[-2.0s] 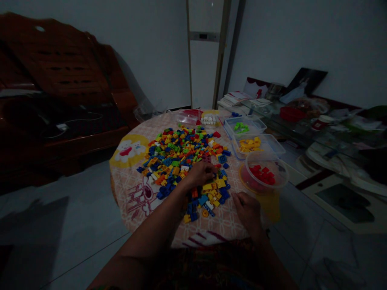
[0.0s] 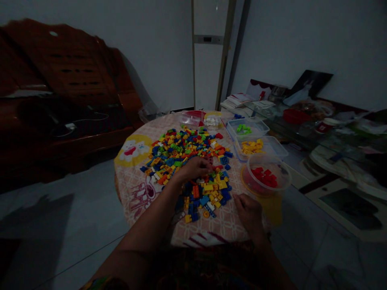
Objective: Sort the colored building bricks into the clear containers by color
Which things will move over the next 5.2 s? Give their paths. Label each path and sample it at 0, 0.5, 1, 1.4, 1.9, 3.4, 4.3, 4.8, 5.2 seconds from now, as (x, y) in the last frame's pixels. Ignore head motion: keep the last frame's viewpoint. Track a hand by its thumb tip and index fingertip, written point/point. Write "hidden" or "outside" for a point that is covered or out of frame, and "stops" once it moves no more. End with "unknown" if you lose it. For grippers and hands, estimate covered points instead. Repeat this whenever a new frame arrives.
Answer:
clear rectangular container of yellow bricks: (259, 148) (259, 148) (259, 148) (259, 148) (259, 147) (260, 150) (250, 145) stops
clear rectangular container of green bricks: (248, 129) (248, 129) (248, 129) (248, 129) (248, 129) (248, 129) (244, 126) (244, 125) (240, 125)
left hand: (211, 172)/(211, 173) (207, 168)/(207, 170) (204, 167)/(209, 169) stops
right hand: (235, 197)/(239, 207) (235, 196)/(237, 206) (235, 195)/(238, 206) (267, 188)/(265, 192) (280, 158)/(270, 155) (276, 151)/(271, 150) (254, 137)/(253, 140) (250, 128)/(248, 129) (234, 123)/(230, 122)

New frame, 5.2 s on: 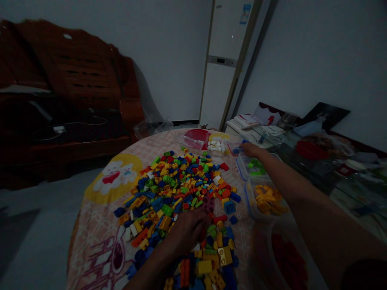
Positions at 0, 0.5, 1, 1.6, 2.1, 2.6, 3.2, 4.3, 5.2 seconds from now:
small dark blue brick: hidden hidden hidden hidden hidden hidden hidden (204, 194) (223, 170)
left hand: (202, 224)/(205, 234) (201, 224)/(204, 236) (202, 224)/(206, 234) (203, 224)/(208, 233) (202, 224)/(206, 234) (202, 224)/(211, 220) (203, 213)/(206, 213) (203, 199)/(206, 188) (224, 174)/(226, 171)

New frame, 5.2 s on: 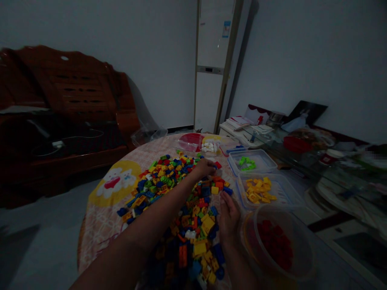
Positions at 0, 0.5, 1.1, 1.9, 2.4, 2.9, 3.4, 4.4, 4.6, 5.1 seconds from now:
small dark blue brick: (215, 168) (217, 153) hidden hidden hidden hidden hidden hidden hidden hidden
small blue brick: hidden hidden hidden hidden hidden hidden (215, 176) (221, 163) (223, 164) (226, 154)
left hand: (216, 171)/(218, 168) (216, 159)/(218, 151) (207, 194)/(210, 192) (207, 182)/(213, 182) (208, 178)/(213, 177) (212, 184)/(216, 184) (215, 175)/(216, 178) (218, 160)/(220, 156) (219, 164)/(222, 160) (225, 159)/(227, 157)

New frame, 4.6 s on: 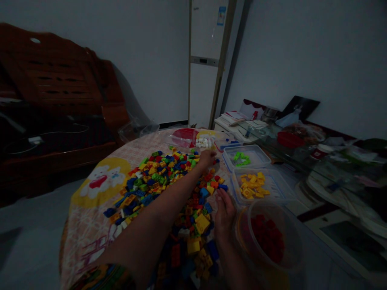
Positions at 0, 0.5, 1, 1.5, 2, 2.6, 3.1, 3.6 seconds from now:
small blue brick: (217, 160) (221, 150) hidden hidden hidden hidden hidden hidden
small blue brick: hidden hidden hidden hidden (199, 171) (204, 170) (215, 156) hidden
left hand: (213, 160)/(216, 156) (219, 154)/(222, 153) (217, 147)/(219, 142) (195, 176)/(199, 178) (194, 175)/(199, 174) (202, 175)/(201, 172) (217, 155)/(217, 153) (214, 149)/(213, 146)

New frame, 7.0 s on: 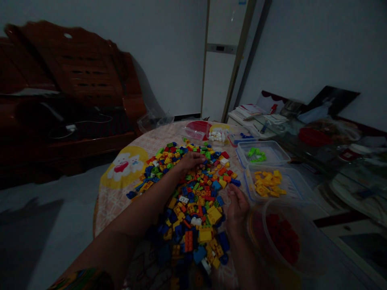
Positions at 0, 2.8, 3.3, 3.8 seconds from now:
small blue brick: (204, 160) (231, 143) hidden hidden
left hand: (208, 161)/(206, 163) (232, 143)/(229, 141) (212, 151)/(214, 148) (180, 163)/(182, 160)

